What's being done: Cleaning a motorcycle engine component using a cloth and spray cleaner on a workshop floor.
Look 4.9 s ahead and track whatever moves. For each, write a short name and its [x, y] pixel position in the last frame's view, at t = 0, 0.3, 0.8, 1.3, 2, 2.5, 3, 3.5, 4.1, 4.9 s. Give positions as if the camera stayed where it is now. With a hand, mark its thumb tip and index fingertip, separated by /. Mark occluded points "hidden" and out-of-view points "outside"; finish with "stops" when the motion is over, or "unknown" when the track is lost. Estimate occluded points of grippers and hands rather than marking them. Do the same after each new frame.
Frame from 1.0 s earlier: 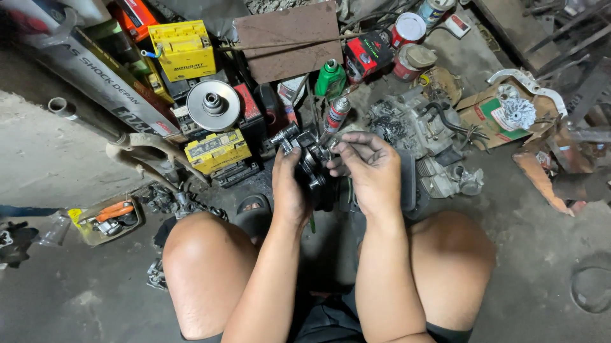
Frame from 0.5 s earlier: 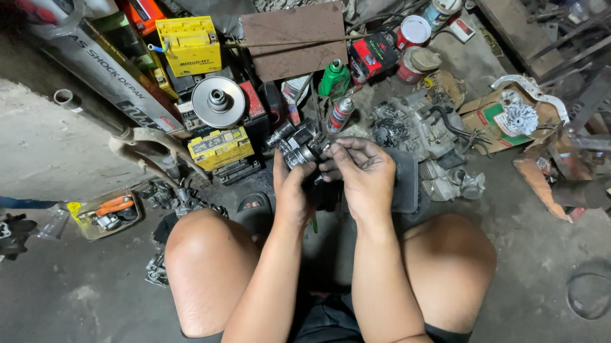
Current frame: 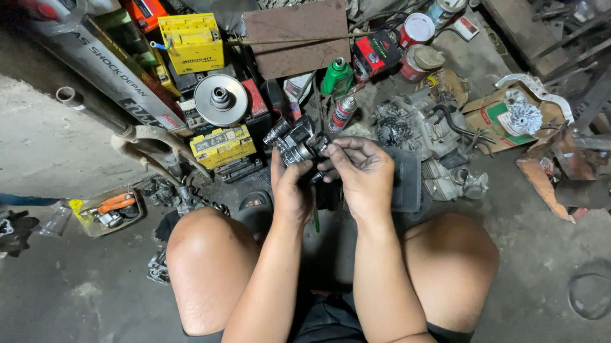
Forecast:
metal carburetor-like engine component: [299, 147] [297, 147] [295, 148] [305, 149] [323, 156] [317, 154] [306, 150] [305, 149] [302, 151] [297, 144]
left hand: [306, 164]/[290, 142] [305, 163]/[289, 143] [305, 163]/[288, 142] [296, 135]/[277, 136] [343, 165]/[306, 144] [328, 164]/[318, 151] [295, 142]/[295, 137] [300, 139]/[280, 135] [296, 151]/[274, 143] [317, 144]/[269, 134]
right hand: [332, 147]/[338, 144] [330, 150]/[333, 146] [329, 150]/[332, 145] [337, 150]/[333, 146] [355, 152]/[351, 145] [341, 153]/[341, 141] [335, 164]/[332, 171] [327, 157]/[331, 159] [324, 151]/[326, 149] [322, 155]/[327, 147]

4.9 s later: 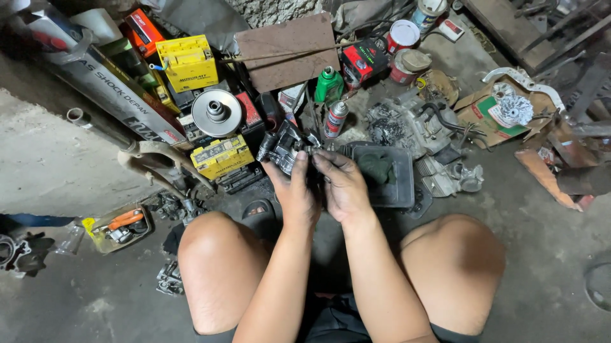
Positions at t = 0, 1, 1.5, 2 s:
metal carburetor-like engine component: [289, 152] [312, 150] [320, 149] [314, 152]
left hand: [307, 150]/[263, 144] [329, 157]/[290, 140] [343, 162]/[297, 136] [336, 161]/[293, 136]
right hand: [313, 159]/[318, 152] [336, 156]/[341, 154] [341, 157]/[344, 156] [337, 160]/[341, 157]

